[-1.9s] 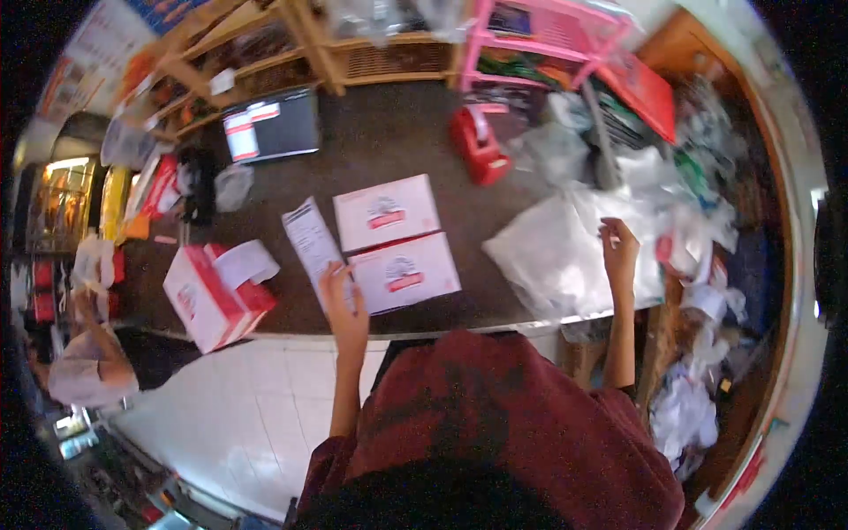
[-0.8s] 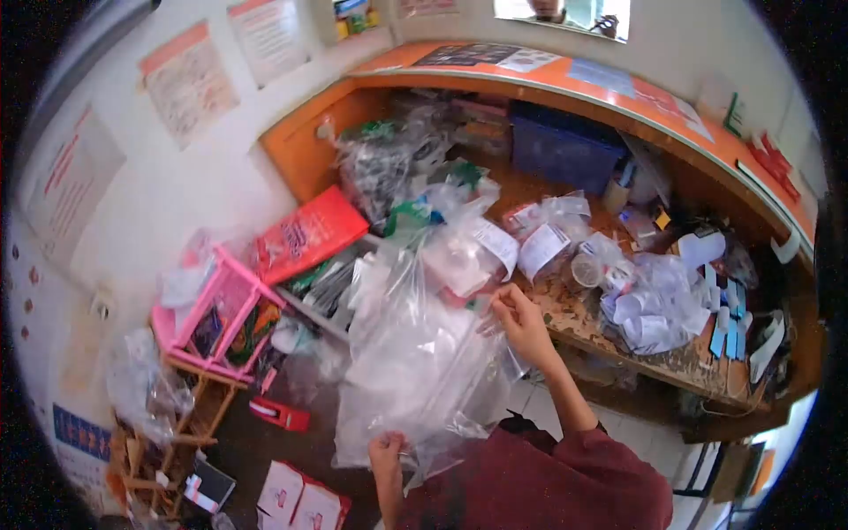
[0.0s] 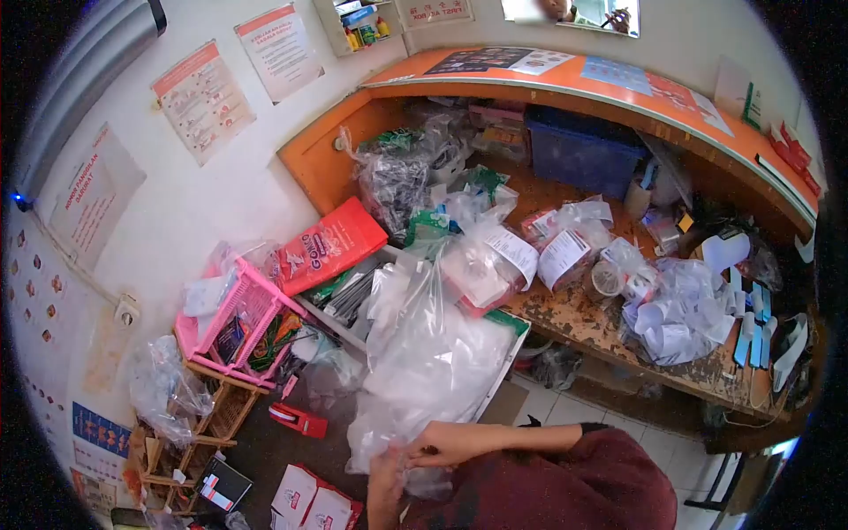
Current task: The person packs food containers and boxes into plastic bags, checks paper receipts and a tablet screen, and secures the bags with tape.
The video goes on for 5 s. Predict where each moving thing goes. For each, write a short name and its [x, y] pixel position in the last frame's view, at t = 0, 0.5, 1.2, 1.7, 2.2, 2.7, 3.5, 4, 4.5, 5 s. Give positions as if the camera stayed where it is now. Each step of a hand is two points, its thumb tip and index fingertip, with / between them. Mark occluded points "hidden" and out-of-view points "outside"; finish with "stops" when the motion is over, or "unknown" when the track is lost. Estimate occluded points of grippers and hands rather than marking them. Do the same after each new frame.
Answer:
clear plastic carrier bag: [411, 457] [396, 447] [399, 404] [462, 417] [493, 453] hidden hidden hidden hidden outside
bagged order with drink cup: [623, 273] [623, 273] [623, 273] [623, 273] [623, 273] [627, 264] [605, 40] [583, 49] hidden hidden
left hand: [398, 445]/[407, 444] [404, 455]/[401, 441] [301, 486]/[285, 479] [442, 451]/[439, 441] [478, 485]/[473, 483] [533, 474]/[533, 478] [545, 474]/[547, 476] [546, 462]/[550, 461] [515, 499]/[518, 498] outside
right hand: [411, 467]/[423, 458] [402, 461]/[415, 445] [501, 341]/[511, 330] [516, 395]/[496, 381] [617, 305]/[635, 277] [618, 280]/[618, 264] outside [580, 3]/[588, 9] [523, 47]/[512, 29] [480, 504]/[446, 515]

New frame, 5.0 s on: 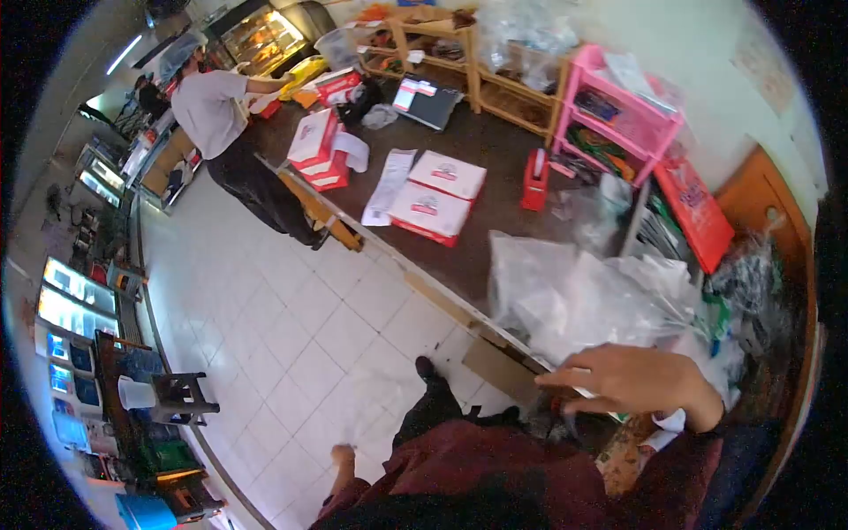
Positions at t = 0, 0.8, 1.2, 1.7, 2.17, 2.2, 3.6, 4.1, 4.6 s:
red and white food box: [448, 174] [441, 164] [453, 143] [424, 48] [436, 146] [436, 145] [436, 113] [417, 114] [417, 114]
clear plastic carrier bag: [371, 404] [273, 290] [324, 120] [412, 78] [439, 134] [438, 132] [468, 136] [460, 165] [426, 91]
left hand: [351, 446]/[350, 449] [299, 266]/[304, 271] [359, 118]/[367, 122] [390, 86]/[400, 83] [416, 113]/[421, 114] [420, 108]/[424, 109] [422, 141]/[440, 154] [471, 155]/[475, 145] [409, 58]/[417, 44]
right hand: [572, 416]/[549, 376] [430, 185]/[429, 152] [448, 170]/[442, 130] [417, 24]/[467, 21] [437, 172]/[442, 142] [437, 168]/[447, 142] [439, 148]/[452, 114] [479, 195]/[493, 178] [512, 107]/[505, 99]

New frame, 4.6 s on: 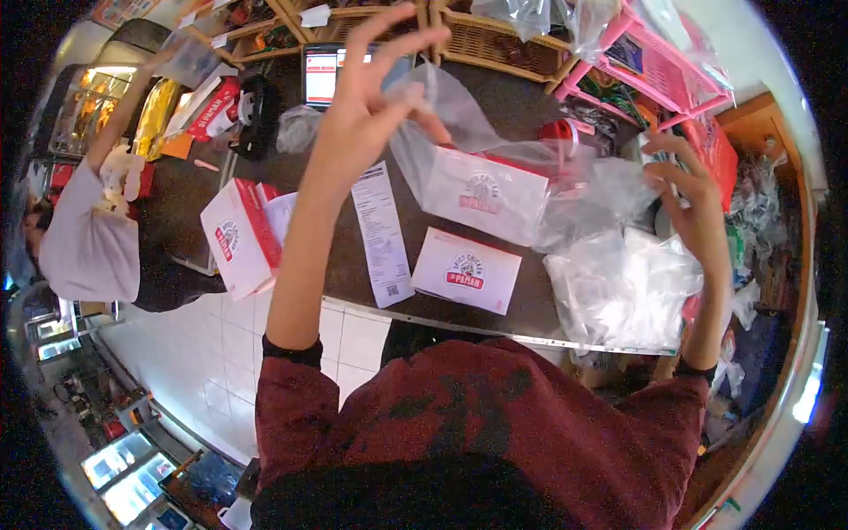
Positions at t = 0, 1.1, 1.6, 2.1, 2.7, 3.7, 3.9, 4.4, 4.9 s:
red and white food box: [466, 270] [491, 216] [531, 214] [510, 204] [497, 242] [506, 277] stops
clear plastic carrier bag: [497, 172] hidden [478, 183] [475, 165] [510, 180] [606, 266] [593, 262] [578, 292] [564, 293]
left hand: [427, 89]/[428, 36] [450, 146]/[466, 137] [500, 175]/[505, 155] [484, 120]/[490, 118] [472, 136]/[491, 129] [533, 270]/[519, 263] [528, 280]/[523, 273] [518, 318]/[520, 301] [501, 322]/[506, 307]
right hand: [655, 190]/[644, 173] [532, 321]/[520, 157] [489, 234]/[485, 179] [462, 166]/[458, 160] [450, 201]/[450, 186] [640, 202]/[655, 196] [633, 187]/[637, 192] [602, 204]/[607, 195] [606, 207]/[619, 192]

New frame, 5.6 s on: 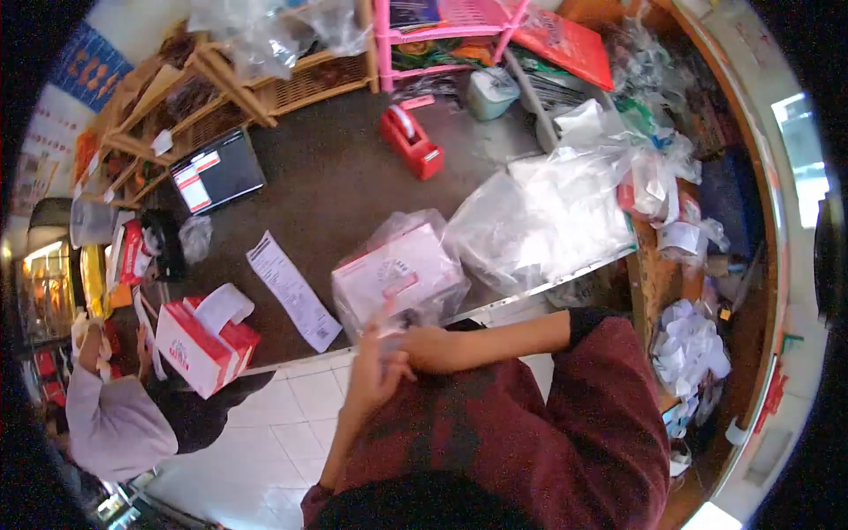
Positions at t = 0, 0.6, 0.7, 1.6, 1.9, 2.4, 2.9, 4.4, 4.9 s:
clear plastic carrier bag: [400, 278] [420, 256] [420, 255] [416, 265] [408, 271] [415, 272] [395, 286] [395, 280] [381, 338]
small clear plastic bag: [536, 136] [573, 135] [570, 135] [571, 111] [573, 102] [582, 84] [572, 115] stops
left hand: [401, 354]/[387, 324] [301, 287]/[295, 271] [305, 276]/[297, 264] [318, 291]/[314, 270] [317, 305]/[300, 287] [320, 315]/[312, 300] [351, 337]/[341, 306] [412, 292]/[410, 272] [445, 376]/[459, 345]
right hand: [403, 359]/[406, 357] [579, 115]/[587, 116] [572, 122]/[584, 125] [612, 100]/[614, 103] [626, 93]/[628, 96] [643, 67]/[643, 59] [419, 340]/[414, 338] [461, 284]/[450, 231] [405, 319]/[392, 299]

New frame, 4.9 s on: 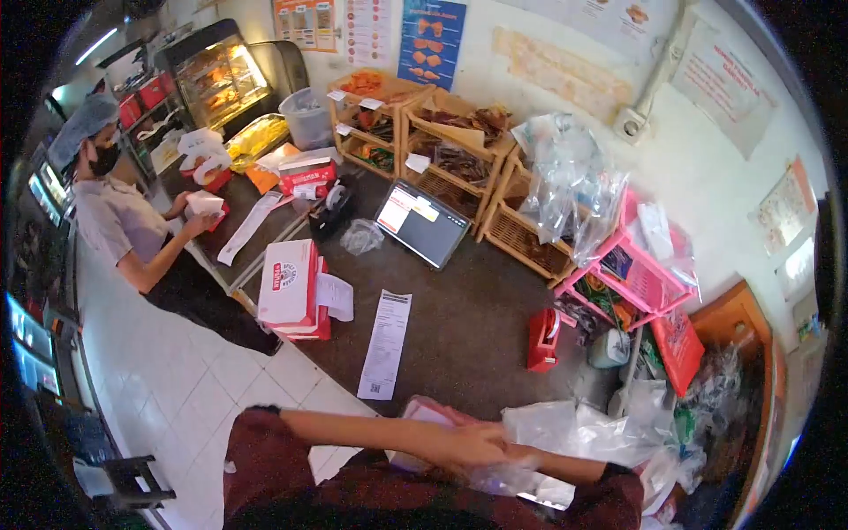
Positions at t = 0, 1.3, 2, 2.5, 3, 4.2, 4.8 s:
clear plastic carrier bag: [444, 431] [419, 388] [425, 393] [423, 394] [422, 395] [417, 388] [419, 383]
left hand: [471, 481]/[498, 471] [409, 360]/[404, 321] [409, 373]/[417, 357] stops
right hand: [460, 434]/[464, 416] [407, 352]/[415, 328] [421, 287]/[428, 275] [632, 354]/[633, 353] [642, 343]/[647, 335] [428, 350]/[429, 346] [433, 368]/[434, 363]

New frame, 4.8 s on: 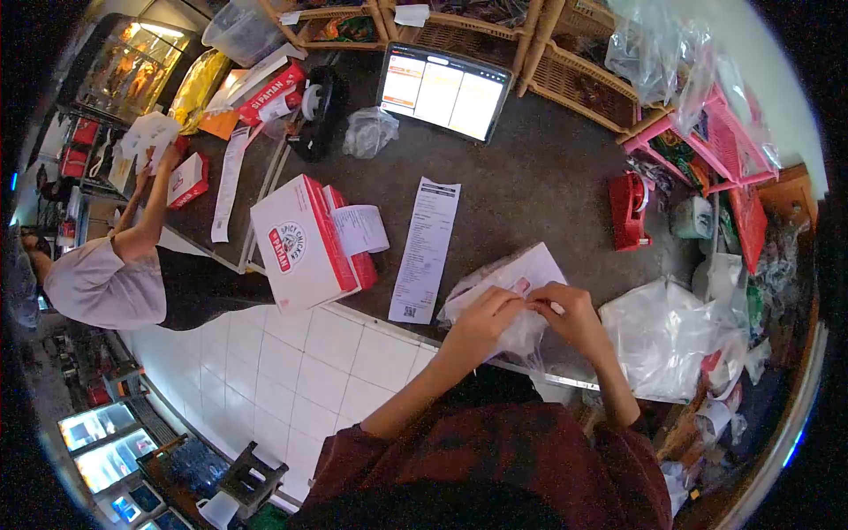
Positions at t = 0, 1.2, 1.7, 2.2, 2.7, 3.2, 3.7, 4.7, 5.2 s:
long paper receipt: [424, 250] [424, 250] [424, 250] [424, 250] [424, 250] [424, 250] [435, 237] [579, 313] [570, 300]
clear plastic carrier bag: [505, 305] [502, 295] [505, 303] [503, 307] [502, 303] [490, 303] [485, 301] [492, 298] [503, 294]
left hand: [510, 323]/[519, 305] [516, 302]/[501, 271] [514, 327]/[507, 304] [511, 333]/[511, 315] [518, 327]/[518, 312] [503, 311]/[503, 284] [448, 209]/[427, 182] [560, 311]/[550, 277] [560, 316]/[548, 278]
right hand: [537, 308]/[536, 300] [530, 304]/[531, 298] [537, 315]/[534, 307] [530, 321]/[525, 314] [537, 314]/[533, 309] [564, 293]/[566, 290] [651, 231]/[647, 231] [560, 248]/[561, 252] [546, 258]/[564, 259]

